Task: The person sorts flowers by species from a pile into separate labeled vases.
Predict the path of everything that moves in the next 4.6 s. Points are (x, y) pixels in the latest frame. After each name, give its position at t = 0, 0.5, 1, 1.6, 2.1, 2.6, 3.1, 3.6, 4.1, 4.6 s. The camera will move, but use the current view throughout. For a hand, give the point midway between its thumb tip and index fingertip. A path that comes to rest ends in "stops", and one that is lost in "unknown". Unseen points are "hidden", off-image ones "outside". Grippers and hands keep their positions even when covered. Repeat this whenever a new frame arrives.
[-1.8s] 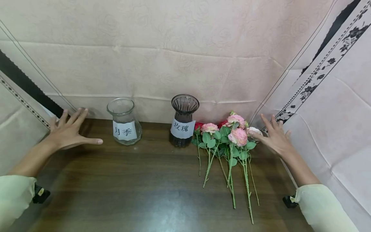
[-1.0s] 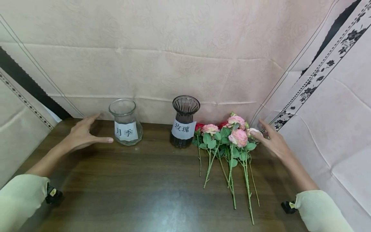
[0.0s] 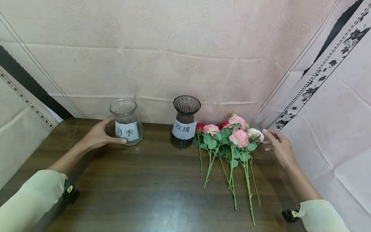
pink rose sprig with clustered blooms: (237, 140) (237, 140) (237, 140) (237, 140) (237, 140) (236, 139) (237, 139) (239, 137) (242, 134) (246, 128)
right hand: (264, 130) (262, 133) (255, 138) (242, 149) (232, 152) (228, 153) (226, 151) (228, 149) (231, 144) (235, 140)

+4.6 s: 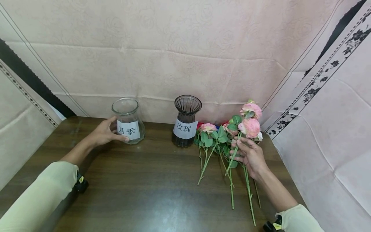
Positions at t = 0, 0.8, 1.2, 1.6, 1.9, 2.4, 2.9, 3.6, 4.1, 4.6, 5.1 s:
pink rose sprig with clustered blooms: (246, 128) (247, 127) (256, 126) (255, 128) (254, 129) (252, 128) (251, 128) (249, 120) (243, 114) (239, 110) (232, 106)
right hand: (235, 140) (238, 139) (243, 134) (241, 133) (239, 132) (236, 131) (235, 129) (234, 120) (229, 114) (225, 110) (217, 105)

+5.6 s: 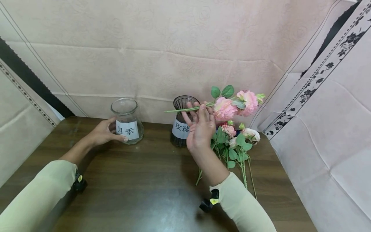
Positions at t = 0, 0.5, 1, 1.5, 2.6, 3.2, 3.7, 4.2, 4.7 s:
pink rose sprig with clustered blooms: (219, 106) (208, 103) (189, 101) (177, 97) (149, 98) (138, 102) stops
right hand: (203, 103) (191, 100) (173, 99) (161, 95) (135, 103) (135, 116) (148, 126) (155, 136) (166, 138)

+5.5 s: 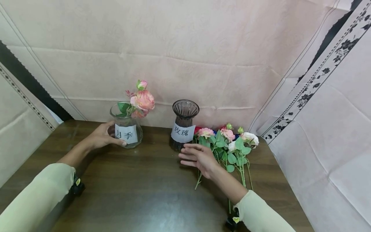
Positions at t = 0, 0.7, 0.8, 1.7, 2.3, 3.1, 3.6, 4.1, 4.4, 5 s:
pink rose sprig with forked stem: (211, 144) (211, 144) (211, 144) (211, 144) (210, 145) (217, 133) (217, 132) (216, 129) (211, 126) (190, 120)
right hand: (184, 147) (205, 155) (206, 156) (204, 164) (199, 162) (199, 143) (193, 136) (189, 128) (183, 125) (163, 121)

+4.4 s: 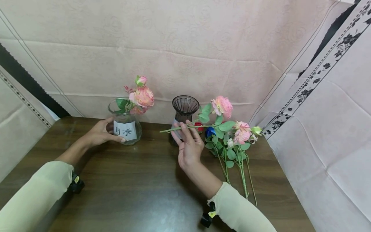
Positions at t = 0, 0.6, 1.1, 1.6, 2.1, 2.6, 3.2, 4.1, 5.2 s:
pink rose sprig with forked stem: (212, 123) (190, 117) (178, 105) (174, 96) (168, 89) (161, 92) (150, 103) hidden (132, 107)
right hand: (183, 121) (162, 118) (151, 109) (145, 98) (141, 95) (136, 103) (131, 103) unknown

